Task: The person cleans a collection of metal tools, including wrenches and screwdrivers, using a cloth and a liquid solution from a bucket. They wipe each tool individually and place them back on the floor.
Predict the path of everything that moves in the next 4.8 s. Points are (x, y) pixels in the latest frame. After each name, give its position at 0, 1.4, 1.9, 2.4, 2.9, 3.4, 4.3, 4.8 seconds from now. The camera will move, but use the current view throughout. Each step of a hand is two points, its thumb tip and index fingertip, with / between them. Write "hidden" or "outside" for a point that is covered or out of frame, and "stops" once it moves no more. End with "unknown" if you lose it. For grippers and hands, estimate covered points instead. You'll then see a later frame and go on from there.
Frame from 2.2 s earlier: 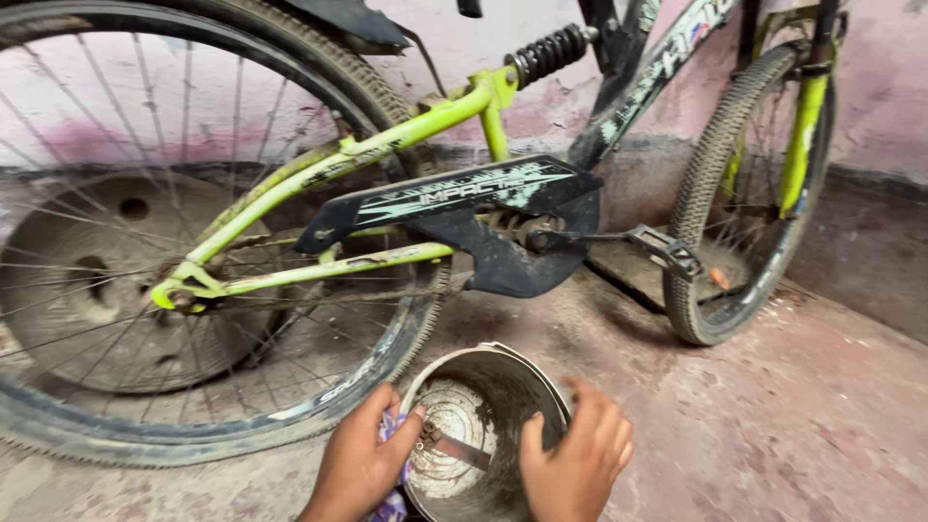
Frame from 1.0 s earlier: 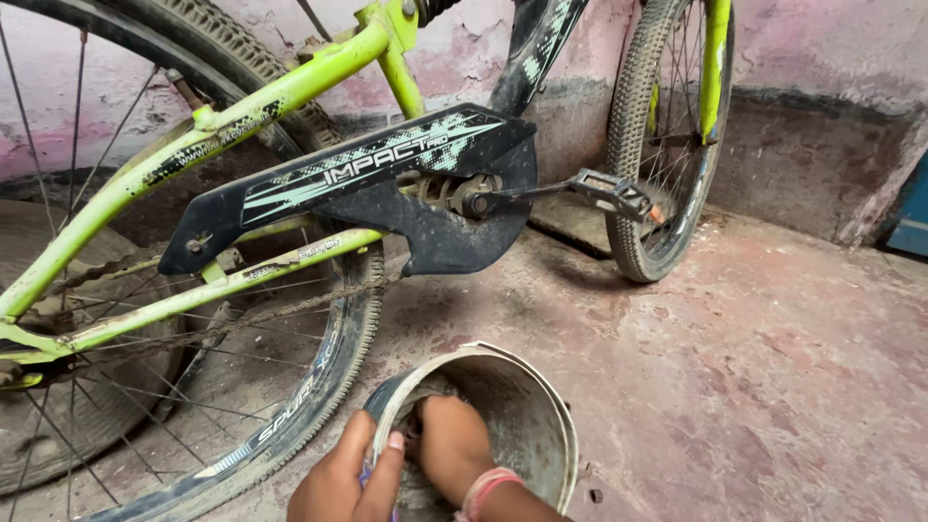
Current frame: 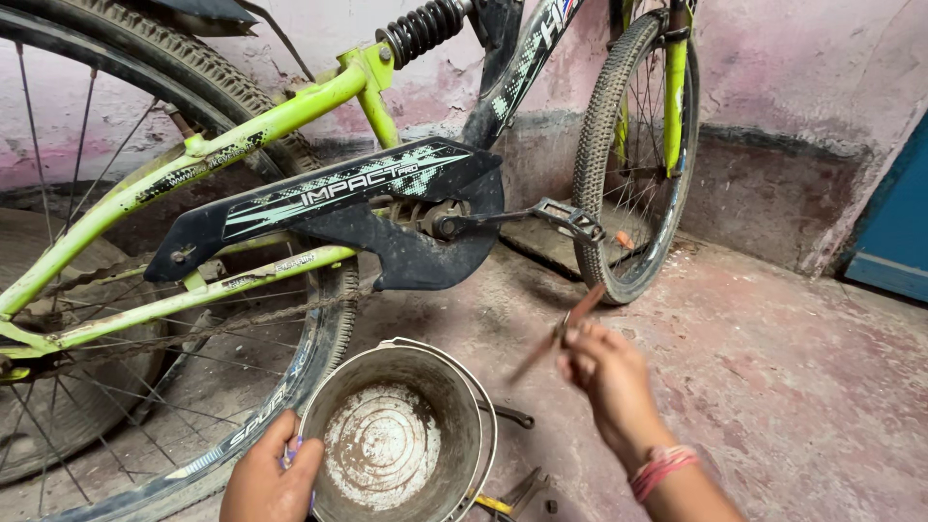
teal paint bucket: (396, 435) (542, 388) (604, 393) (616, 372) (618, 366) (566, 391) (536, 422) (533, 425)
purple patterned cloth: (291, 457) (462, 452) (533, 473) (513, 476) (490, 465) (473, 384) (511, 415) (511, 440)
rusty tool with flat red handle: (558, 334) hidden hidden (519, 440) (519, 440) (519, 440) hidden hidden
left hand: (316, 434)/(307, 439) (475, 429)/(465, 411) (523, 452)/(528, 437) (489, 462)/(503, 443) (481, 462)/(470, 443) (480, 393)/(465, 388) (491, 470)/(502, 432) (504, 472)/(504, 441)
right hand: (570, 337)/(566, 337) (610, 409)/(616, 368) (676, 445)/(634, 386) (674, 430)/(642, 374) (654, 439)/(671, 359) (636, 374)/(619, 323) (573, 386)/(533, 351) (573, 393)/(532, 360)

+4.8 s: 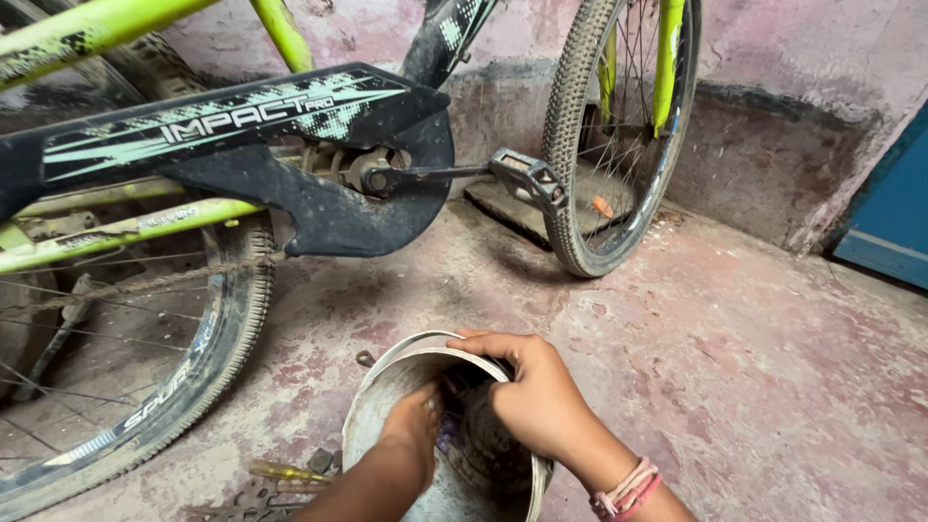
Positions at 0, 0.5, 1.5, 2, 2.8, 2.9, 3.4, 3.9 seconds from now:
teal paint bucket: (447, 432) (450, 439) (446, 480) (449, 481) (472, 480) (478, 479) (476, 463) (487, 431)
purple patterned cloth: (445, 432) (488, 484) hidden hidden hidden hidden (459, 416) hidden
left hand: (432, 470)/(438, 433) (477, 444)/(485, 445) (504, 413)/(492, 396) (504, 442)/(475, 386) (495, 428)/(496, 400) (486, 453)/(481, 407) (514, 479)/(520, 443) (477, 431)/(466, 412)
right hand: (502, 392)/(454, 349) (502, 389)/(457, 348) (493, 415)/(437, 376) (496, 408)/(437, 374) (523, 410)/(465, 369) (529, 411)/(471, 369) (528, 395)/(471, 355) (540, 390)/(485, 351)

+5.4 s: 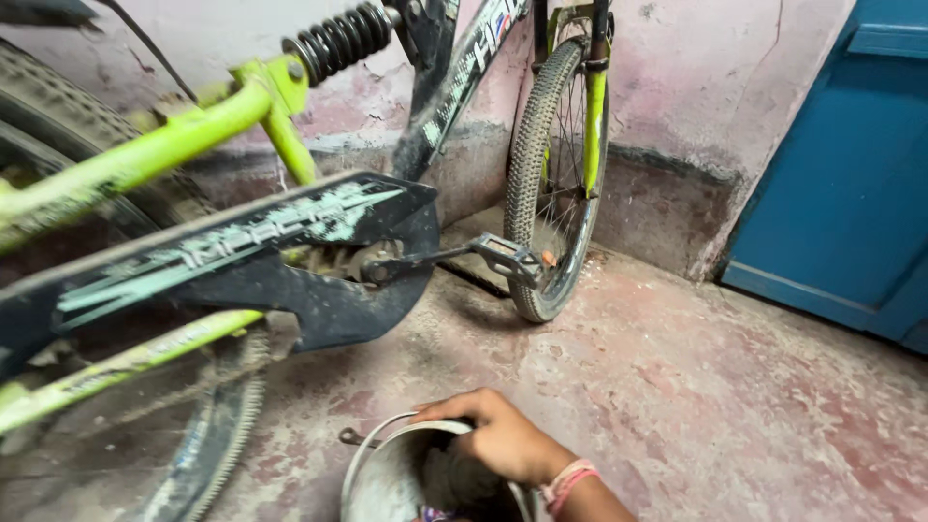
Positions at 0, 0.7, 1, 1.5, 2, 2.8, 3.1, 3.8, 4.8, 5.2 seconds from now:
teal paint bucket: (438, 476) (432, 466) (439, 462) (461, 467) (530, 456) (500, 472) (499, 483) (502, 486) (503, 506) (502, 512)
purple patterned cloth: (432, 513) (408, 501) (397, 496) hidden hidden hidden (449, 509) (447, 465) hidden hidden
left hand: outside/(440, 521) (375, 512)/(372, 505) (380, 495)/(375, 494) (384, 505)/(376, 510) outside outside outside/(419, 505) (439, 516)/(447, 477) (491, 493)/(489, 488) (504, 465)/(501, 457)
right hand: (462, 452)/(417, 426) (445, 430)/(396, 416) (456, 437)/(405, 426) (485, 428)/(446, 408) (562, 447)/(581, 384) (561, 460)/(528, 390) (547, 462)/(501, 408) (548, 464)/(502, 411) (557, 469)/(501, 413) (555, 474)/(499, 418)

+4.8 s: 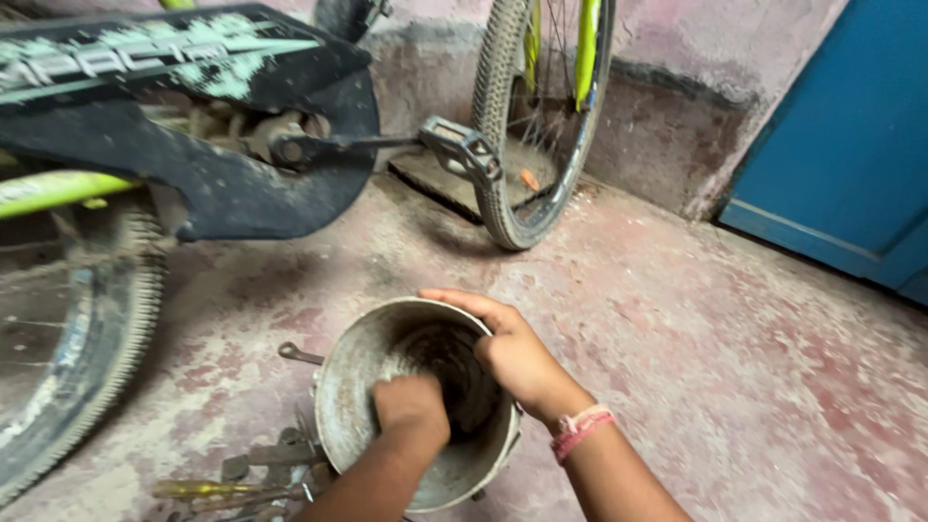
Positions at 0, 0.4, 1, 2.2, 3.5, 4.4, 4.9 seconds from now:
teal paint bucket: (416, 403) (411, 408) (409, 400) (395, 404) (423, 397) (490, 346) (514, 361)
purple patterned cloth: hidden hidden hidden hidden (416, 369) (384, 492) (409, 488)
left hand: (429, 402)/(429, 397) (450, 377)/(449, 369) (448, 360)/(450, 344) (452, 371)/(466, 357) (399, 423)/(398, 408) (389, 431)/(395, 439) (402, 442)/(407, 409)
right hand: (485, 366)/(424, 302) (482, 372)/(421, 308) (489, 372)/(431, 307) (467, 356)/(402, 309) (487, 360)/(440, 297) (451, 452)/(427, 416) (460, 463)/(440, 424)

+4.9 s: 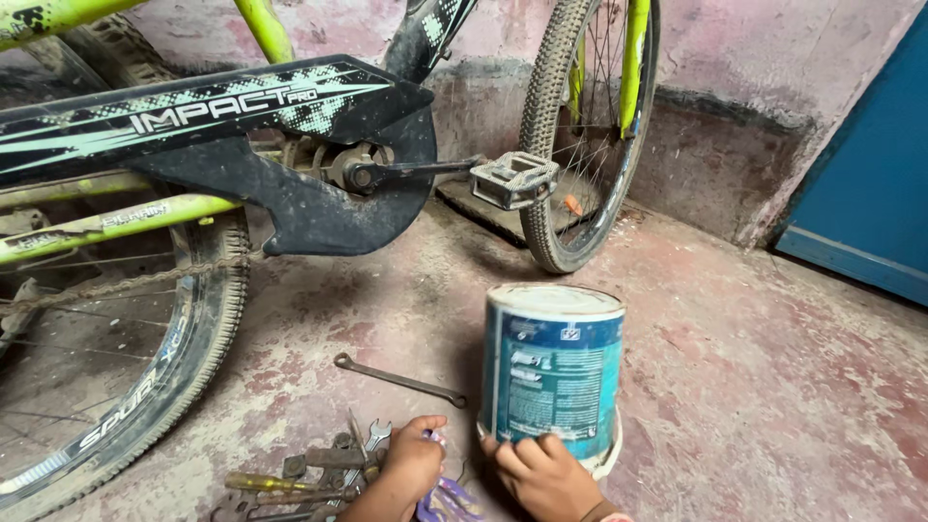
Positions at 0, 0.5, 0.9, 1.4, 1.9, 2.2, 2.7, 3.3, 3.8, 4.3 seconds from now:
teal paint bucket: (551, 377) (628, 349) (628, 363) (639, 365) (657, 354) stops
purple patterned cloth: (447, 496) (442, 482) (439, 454) (410, 457) (381, 445) (328, 399) (233, 459) (222, 494) (173, 485) (209, 508)
left hand: (441, 451)/(446, 420) (443, 405)/(433, 400) (432, 418)/(410, 380) (398, 423)/(383, 384) (356, 407)/(329, 391) (296, 397)/(280, 365) (223, 485)/(240, 453) (123, 468)/(167, 462) (151, 362)/(186, 385) (134, 466)/(162, 411)
right hand: (499, 470)/(481, 431) (689, 346)/(710, 313) (690, 359)/(716, 367) (693, 365)/(714, 375) (671, 353)/(698, 379) (456, 366)/(445, 367) (327, 399)/(335, 361) (305, 466)/(290, 481) (249, 453)/(257, 442) (281, 470)/(270, 457)

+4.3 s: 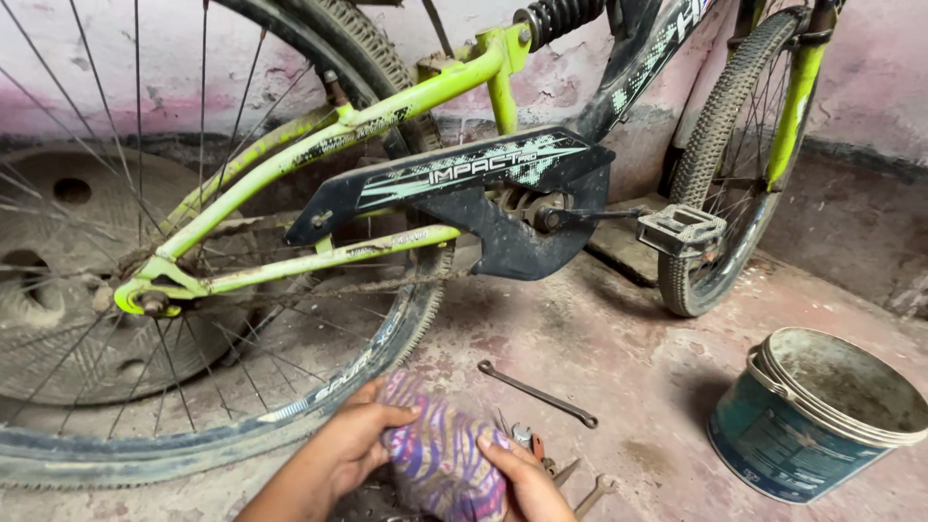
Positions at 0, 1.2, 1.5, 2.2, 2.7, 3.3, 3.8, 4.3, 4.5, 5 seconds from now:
purple patterned cloth: (442, 457) (435, 485) (399, 491) (413, 518) outside (418, 497) (306, 493) outside (359, 506) (476, 457)
rusty tool with flat red handle: (538, 449) (538, 449) (538, 449) (538, 449) (538, 449) (538, 449) (538, 449) (538, 449) (538, 449) (615, 510)
blue-handled screwdriver: hidden hidden hidden outside outside outside outside (435, 492) (457, 492) (520, 501)
pile of metal hand tools: (522, 467) (522, 467) (522, 467) (522, 467) (522, 467) (522, 467) (522, 467) (460, 500) (467, 491) (542, 500)
left hand: (416, 412)/(414, 379) (412, 466)/(424, 466) (372, 453)/(389, 446) (381, 472)/(401, 470) (422, 489)/(441, 492) (411, 478)/(430, 489) (311, 498)/(309, 505) outside outside/(354, 498) (494, 485)/(478, 448)
right hand: (487, 442)/(470, 431) (480, 450)/(486, 413) outside/(522, 502) outside outside outside outside (436, 518)/(430, 476) (456, 511)/(449, 466) (521, 518)/(531, 478)

